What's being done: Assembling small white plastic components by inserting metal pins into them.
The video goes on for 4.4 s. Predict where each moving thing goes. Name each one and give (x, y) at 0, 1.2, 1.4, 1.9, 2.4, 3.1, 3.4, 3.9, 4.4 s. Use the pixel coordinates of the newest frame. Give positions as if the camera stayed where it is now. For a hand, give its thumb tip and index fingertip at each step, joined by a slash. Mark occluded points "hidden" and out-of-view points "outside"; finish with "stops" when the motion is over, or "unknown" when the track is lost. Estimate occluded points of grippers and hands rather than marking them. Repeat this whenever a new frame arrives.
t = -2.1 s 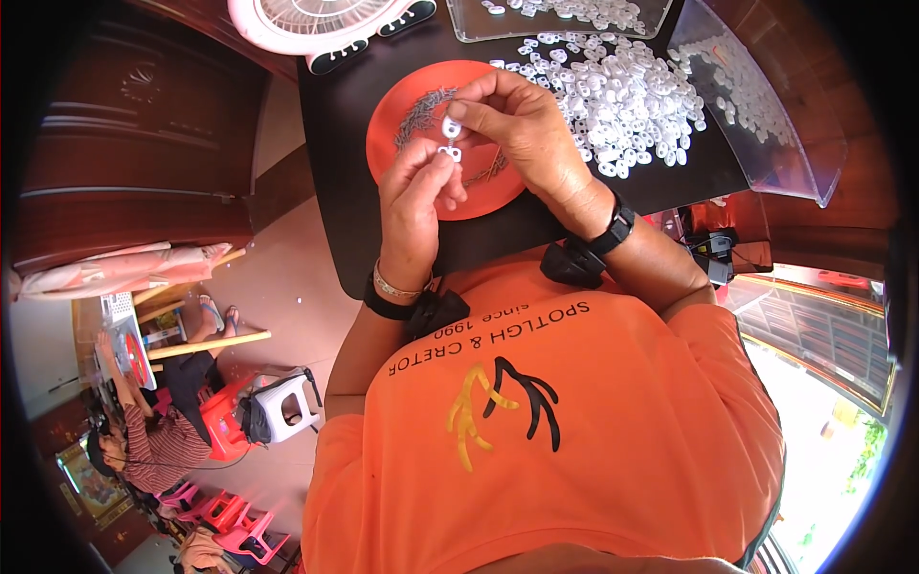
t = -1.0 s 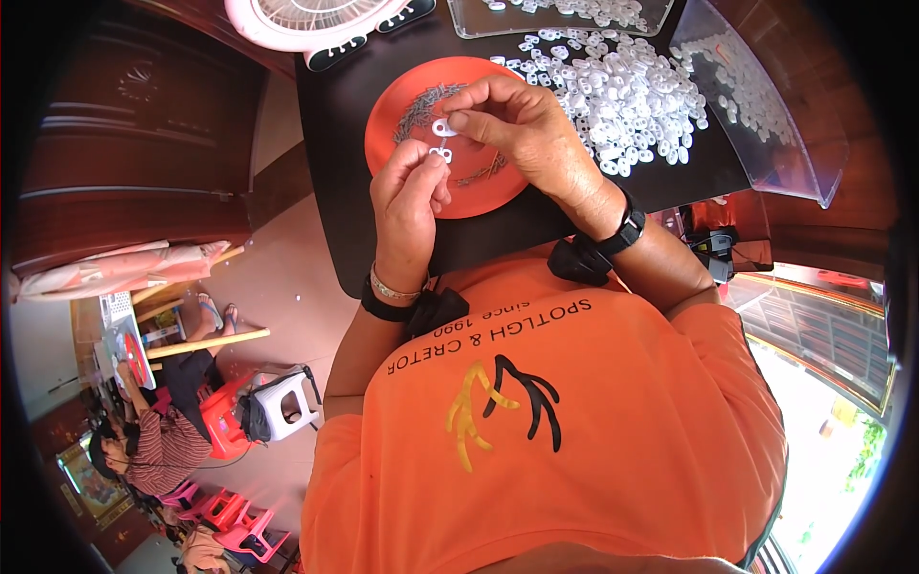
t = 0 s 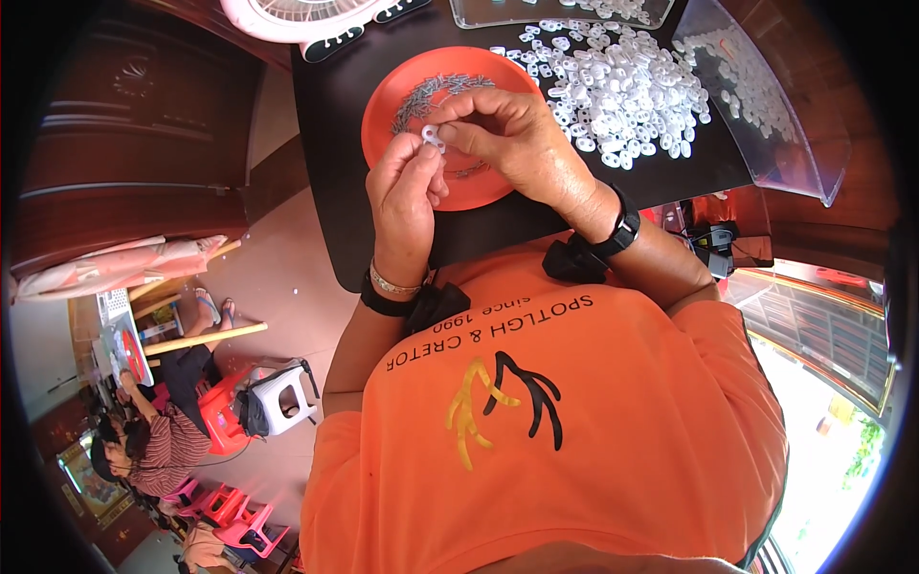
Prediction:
orange plate of metal pins: (451, 126) (451, 126) (451, 126) (451, 126) (451, 135) (444, 157) (427, 151) stops
small white plastic cap piece: (432, 135) (436, 152) (439, 155) hidden hidden hidden hidden hidden hidden
small white plastic base piece: hidden hidden hidden hidden hidden hidden hidden (426, 163) (417, 188)
left hand: (427, 147)/(436, 166) (411, 143)/(429, 165) (410, 145)/(432, 166) (421, 143)/(443, 147) (433, 179)/(442, 176) (405, 183)/(419, 178) (427, 178)/(442, 177) (423, 170)/(442, 183) (413, 186)/(429, 198)
right hand: (446, 138)/(436, 130) (430, 174)/(430, 145) (436, 174)/(429, 145) unknown

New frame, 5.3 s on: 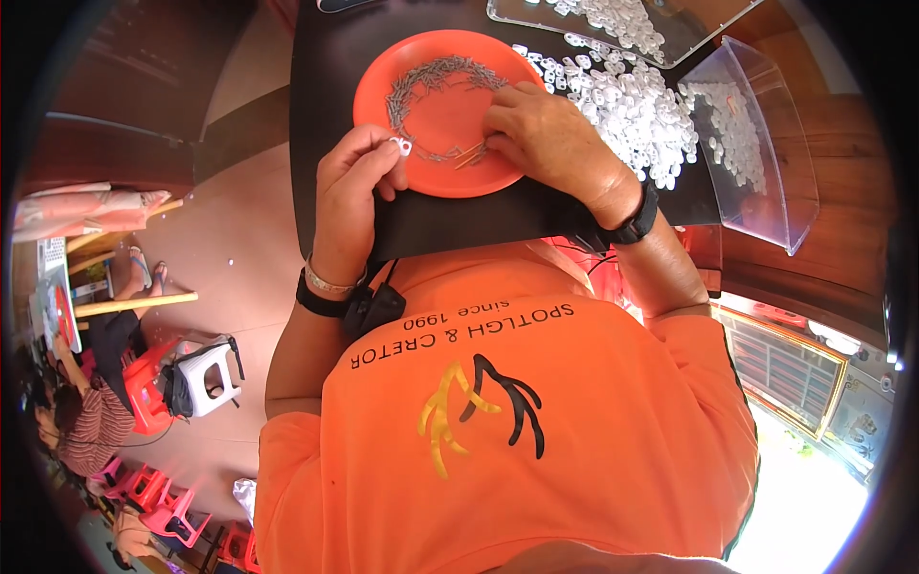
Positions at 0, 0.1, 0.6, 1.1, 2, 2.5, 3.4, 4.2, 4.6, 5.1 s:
small white plastic base piece: (401, 146) (414, 136) (399, 118) (384, 123) (464, 81) (471, 77) (490, 99) (412, 33) stops
left hand: (390, 144)/(403, 156) (401, 135)/(415, 147) (388, 116)/(404, 125) (372, 122)/(388, 131) (450, 83)/(461, 94) (459, 75)/(468, 88) (485, 100)/(482, 102) (405, 31)/(417, 44) stops
right hand: (496, 141)/(499, 133) (502, 129)/(505, 122) (442, 137)/(437, 131) (435, 128)/(430, 118) (477, 68)/(458, 61) (494, 57)/(485, 65) (480, 63)/(464, 79) (441, 142)/(430, 136) (440, 127)/(435, 116) (453, 112)/(443, 99)

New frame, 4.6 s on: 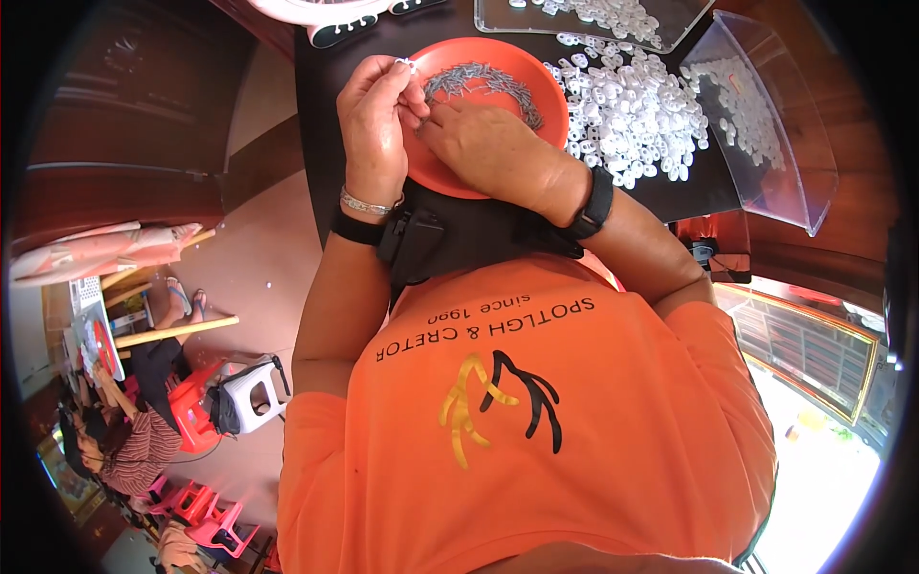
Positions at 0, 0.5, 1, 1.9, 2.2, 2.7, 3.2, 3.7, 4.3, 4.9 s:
small white plastic base piece: (406, 65) (402, 63) (456, 92) (448, 89) (455, 93) (460, 98) (462, 101) (450, 96) (431, 89) (407, 113)
left hand: (398, 67)/(413, 73) (396, 64)/(409, 74) (443, 85)/(459, 97) (441, 86)/(449, 104) (454, 90)/(456, 109) (457, 97)/(458, 117) (459, 98)/(459, 116) (454, 99)/(458, 116) (425, 90)/(434, 107) (398, 113)/(411, 123)
right hand: (448, 146)/(442, 136) (459, 131)/(448, 118) (471, 78)/(454, 76) (466, 65)/(468, 78) (460, 75)/(462, 90) (458, 83)/(468, 96) (465, 74)/(469, 97) (458, 87)/(462, 90) (568, 31)/(564, 31) (570, 59)/(570, 56)

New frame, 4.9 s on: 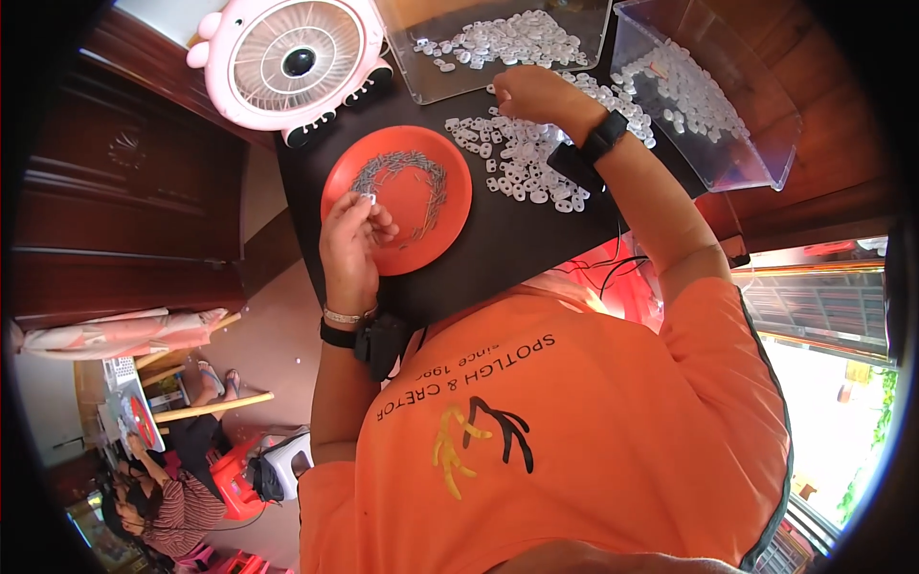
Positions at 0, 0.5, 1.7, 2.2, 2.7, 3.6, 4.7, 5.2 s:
small white plastic base piece: (368, 198) (389, 199) (392, 204) (398, 197) (394, 205) (392, 211) (403, 214) (403, 211)
small white plastic cap piece: hidden hidden (479, 110) (412, 194) (408, 198) (403, 184) (399, 205) (402, 207)
left hand: (360, 199)/(373, 205) (379, 201)/(393, 211) (380, 204)/(397, 214) (384, 199)/(402, 207) (381, 206)/(399, 217) (386, 210)/(397, 224) (396, 217)/(406, 233) (387, 210)/(409, 214)
right hand: (508, 104)/(508, 101) (512, 107)/(510, 104) (481, 103)/(471, 100) (420, 187)/(402, 187) (416, 195)/(404, 196) (410, 178)/(393, 177) (411, 202)/(392, 199) (412, 227)/(389, 200)

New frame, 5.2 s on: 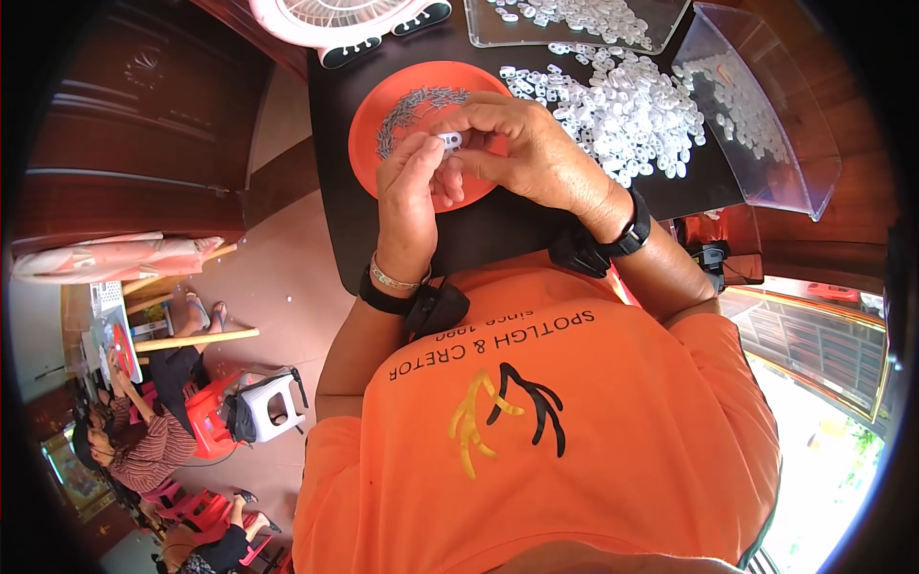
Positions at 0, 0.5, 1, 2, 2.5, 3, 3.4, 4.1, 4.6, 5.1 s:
small white plastic base piece: (449, 143) (451, 151) (458, 152) (476, 153) hidden hidden hidden hidden hidden hidden
small white plastic cap piece: (449, 139) (451, 148) (458, 149) (476, 150) hidden hidden hidden hidden hidden hidden
small white plastic base piece: hidden hidden hidden hidden hidden hidden hidden hidden (417, 146) (369, 158)
left hand: (433, 139)/(454, 149) (430, 140)/(456, 155) (432, 145)/(456, 165) (437, 146)/(455, 174) (433, 146)/(455, 163) (431, 158)/(451, 173) (433, 159)/(453, 175) (447, 144)/(468, 156) (408, 147)/(427, 152) (361, 157)/(373, 167)
right hand: (457, 163)/(437, 129) (455, 162)/(445, 138) (458, 171)/(452, 152) (489, 161)/(496, 131) (667, 18)/(668, 5) (557, 63)/(552, 60) (558, 66)/(548, 60) (464, 139)/(462, 133) (433, 156)/(428, 145) (461, 153)/(460, 149)

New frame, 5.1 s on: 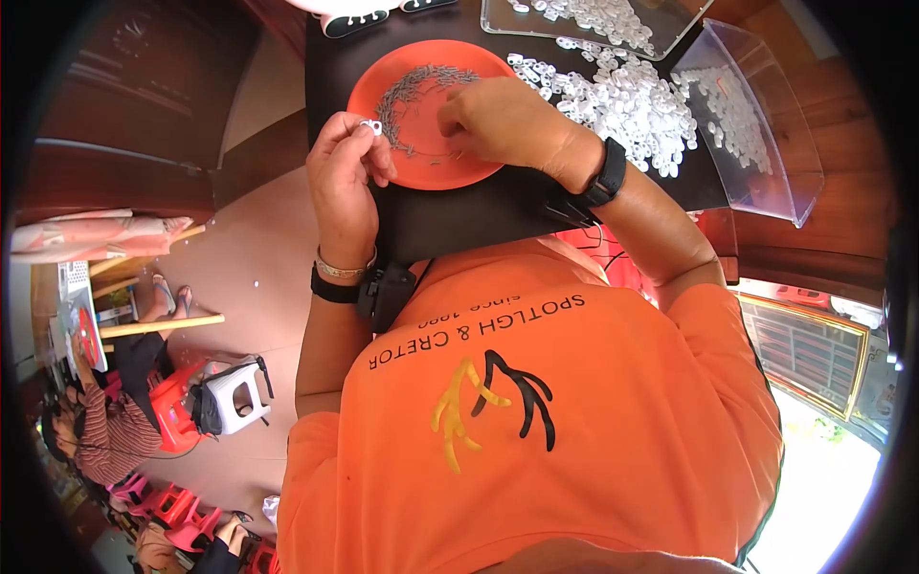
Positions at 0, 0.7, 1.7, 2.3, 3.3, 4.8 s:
small white plastic base piece: (370, 128) (421, 137) (449, 141) hidden (437, 141) (438, 141)
left hand: (361, 127)/(373, 138) (416, 136)/(421, 152) (445, 138)/(445, 159) (451, 146)/(451, 163) (429, 139)/(433, 160) (431, 142)/(435, 163)
right hand: (460, 135)/(458, 130) (456, 117)/(449, 110) (450, 120)/(453, 136) (449, 132)/(458, 137) (544, 93)/(545, 81) (456, 119)/(443, 113)

